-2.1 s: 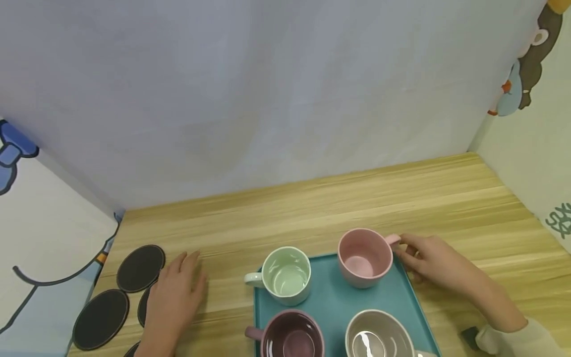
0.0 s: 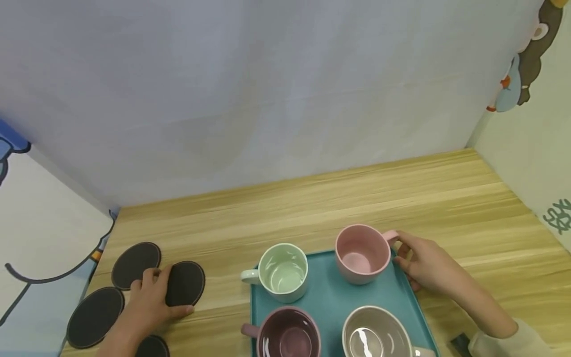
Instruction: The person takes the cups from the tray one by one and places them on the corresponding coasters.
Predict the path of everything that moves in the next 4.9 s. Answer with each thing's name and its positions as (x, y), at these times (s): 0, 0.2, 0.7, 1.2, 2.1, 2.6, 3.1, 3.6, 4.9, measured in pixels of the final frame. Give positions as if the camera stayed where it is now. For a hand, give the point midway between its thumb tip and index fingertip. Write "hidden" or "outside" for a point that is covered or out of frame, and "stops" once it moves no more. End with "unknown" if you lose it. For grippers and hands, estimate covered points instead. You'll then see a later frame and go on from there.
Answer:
round black coaster: (183, 285) (187, 282) (199, 272) (214, 258) (242, 234) (260, 222) (276, 211) (285, 209) (337, 195)
left hand: (187, 278) (190, 275) (203, 266) (217, 253) (242, 230) (260, 219) (272, 211) (277, 208) (323, 199)

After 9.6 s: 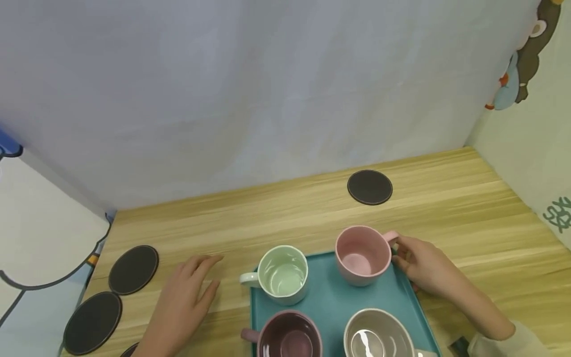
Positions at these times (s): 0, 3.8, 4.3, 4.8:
round black coaster: (129, 352) hidden hidden (171, 334)

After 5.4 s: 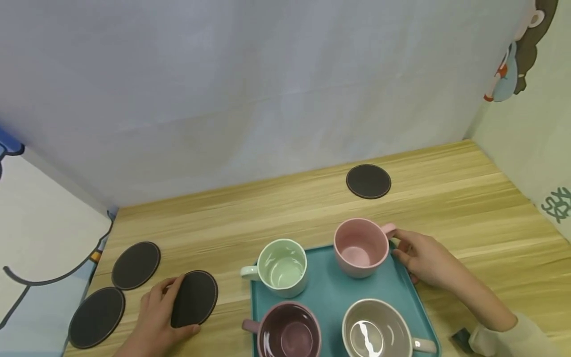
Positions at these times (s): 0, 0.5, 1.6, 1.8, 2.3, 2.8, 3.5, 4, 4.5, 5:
round black coaster: (193, 298) (206, 284) (239, 246) (245, 240) (261, 226) (277, 212) (292, 202) (306, 197) stops
left hand: (196, 293) (208, 278) (237, 242) (242, 235) (257, 223) (270, 210) (284, 201) (296, 195) (299, 192) (291, 196)

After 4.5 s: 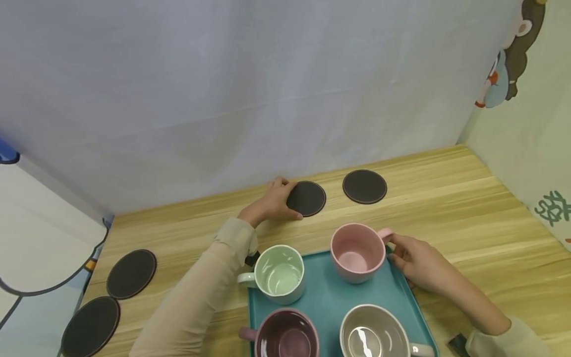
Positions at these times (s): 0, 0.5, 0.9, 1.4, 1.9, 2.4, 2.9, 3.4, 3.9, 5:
left hand: (296, 197) (288, 201) (273, 206) (250, 217) (225, 232) (209, 242) (183, 247) (156, 254) (142, 262) (139, 263)

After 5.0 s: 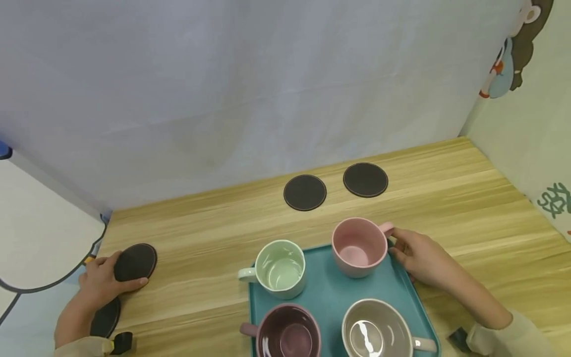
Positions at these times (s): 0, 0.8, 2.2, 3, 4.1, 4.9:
round black coaster: (136, 264) (149, 257) (207, 235) (227, 226) (249, 209) (249, 210)
left hand: (139, 259) (152, 252) (205, 230) (225, 220) (245, 205) (242, 208)

